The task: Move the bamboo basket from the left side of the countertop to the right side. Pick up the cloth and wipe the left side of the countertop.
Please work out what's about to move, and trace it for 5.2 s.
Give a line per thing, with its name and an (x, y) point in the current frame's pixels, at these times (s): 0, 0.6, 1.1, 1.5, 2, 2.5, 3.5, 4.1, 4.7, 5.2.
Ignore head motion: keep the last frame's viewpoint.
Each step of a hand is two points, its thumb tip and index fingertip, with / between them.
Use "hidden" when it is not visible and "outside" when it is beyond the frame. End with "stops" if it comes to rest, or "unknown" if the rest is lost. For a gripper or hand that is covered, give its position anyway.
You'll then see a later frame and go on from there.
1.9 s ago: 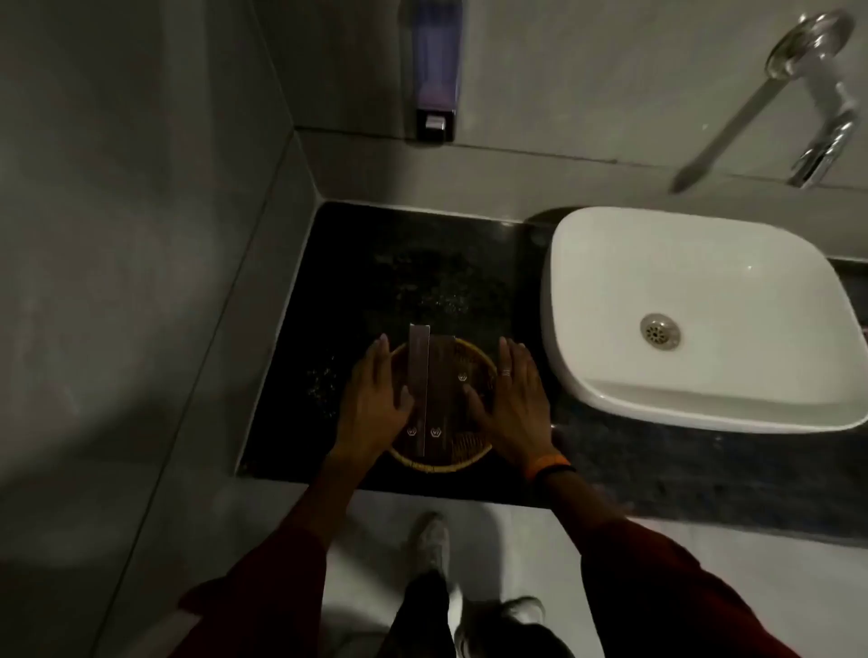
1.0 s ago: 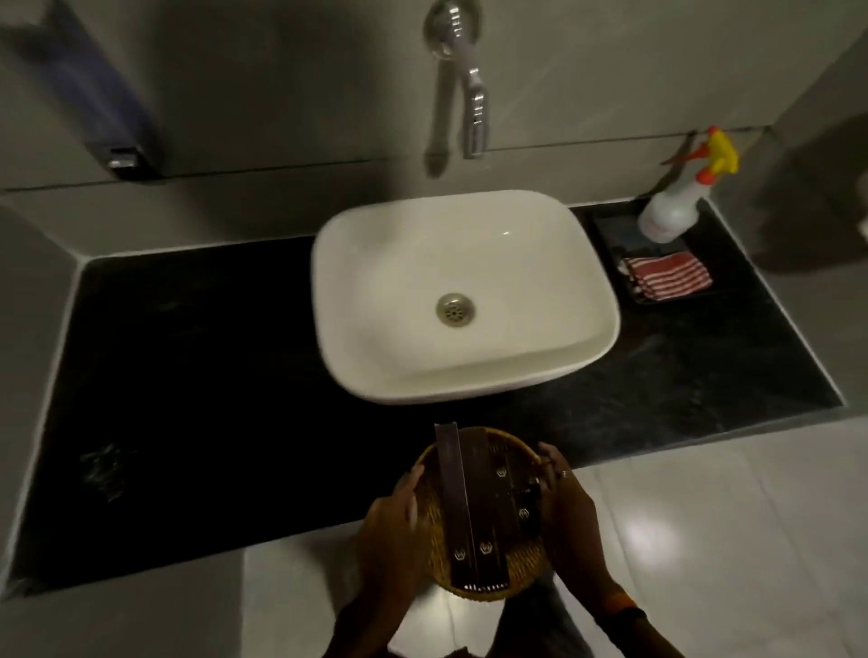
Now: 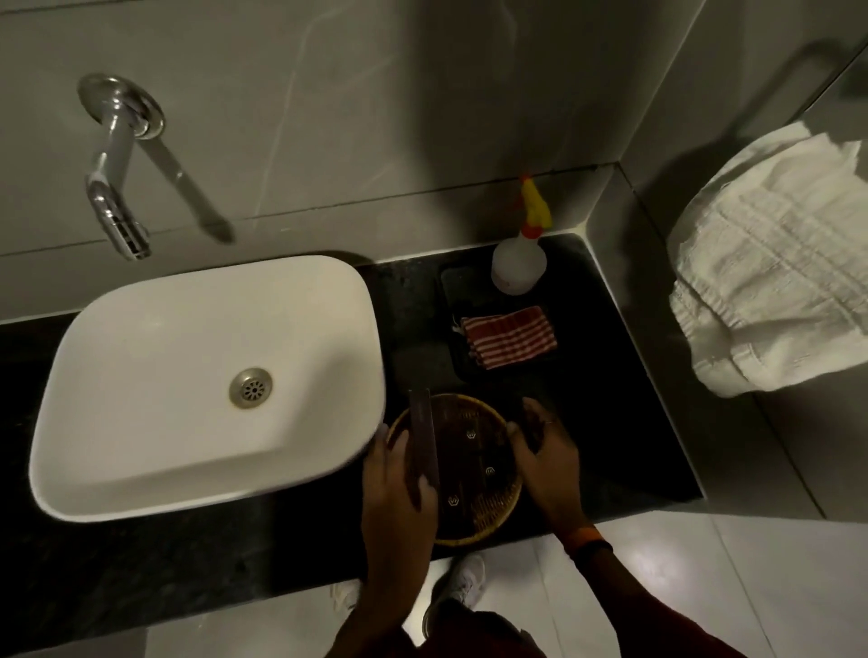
red and white striped cloth: (507, 336) (506, 337) (460, 380) (229, 582) outside (2, 559) outside outside outside outside
left hand: (422, 480)/(405, 431) (483, 329)/(475, 326) (434, 382)/(422, 349) (203, 654)/(207, 563) outside outside outside (16, 423)/(9, 386) outside outside
right hand: (509, 424)/(523, 399) (532, 324)/(540, 310) (497, 374)/(501, 358) (277, 566)/(273, 527) outside (17, 541)/(43, 503) outside (0, 555)/(56, 486) outside/(49, 486) outside/(40, 490)

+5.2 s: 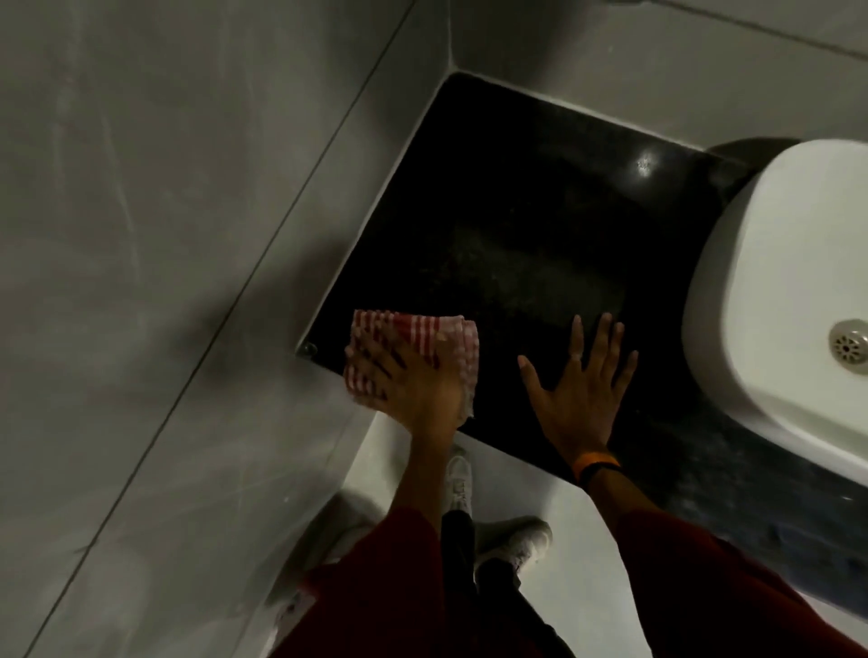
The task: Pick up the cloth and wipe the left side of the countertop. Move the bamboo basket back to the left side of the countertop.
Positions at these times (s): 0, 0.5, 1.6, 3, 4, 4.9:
round bamboo basket: outside outside outside outside outside (521, 347)
red and white striped cloth: (414, 361) (434, 375) (531, 366) (568, 202) stops
left hand: (452, 344)/(385, 329) (408, 282)/(393, 249) (451, 306)/(438, 267) (652, 491)/(636, 426) outside (462, 329)/(467, 276)
right hand: (525, 360)/(584, 321) (419, 415)/(400, 372) (499, 371)/(516, 333) (764, 571)/(829, 539) outside (611, 357)/(626, 329)

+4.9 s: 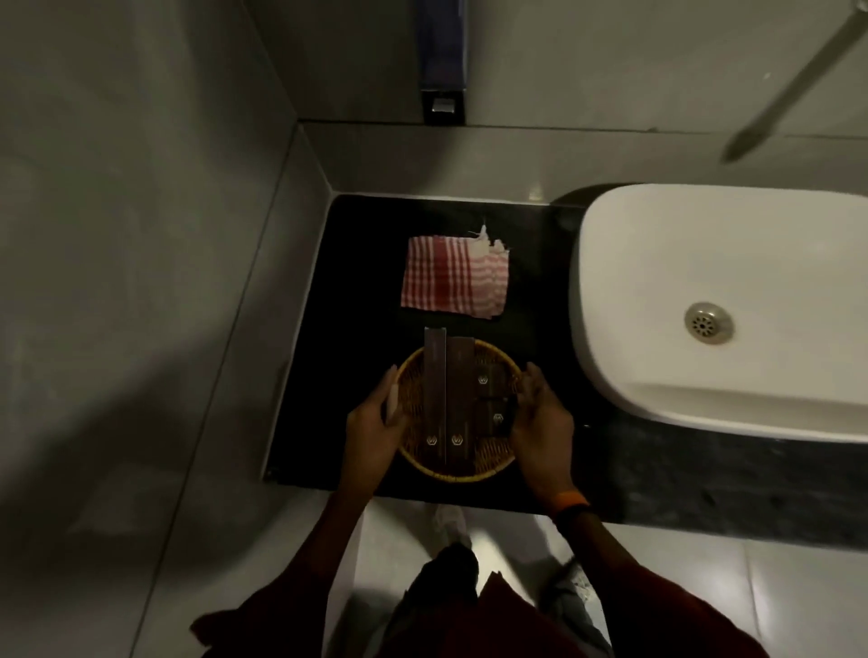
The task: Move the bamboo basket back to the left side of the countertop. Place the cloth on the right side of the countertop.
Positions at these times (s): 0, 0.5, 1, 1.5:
red and white striped cloth: (456, 275) (455, 274) (527, 230) outside
left hand: (400, 412)/(391, 365) (421, 276)/(401, 262) (493, 221)/(502, 216) outside
right hand: (525, 397)/(531, 369) (489, 281)/(515, 271) (570, 219)/(568, 239) outside

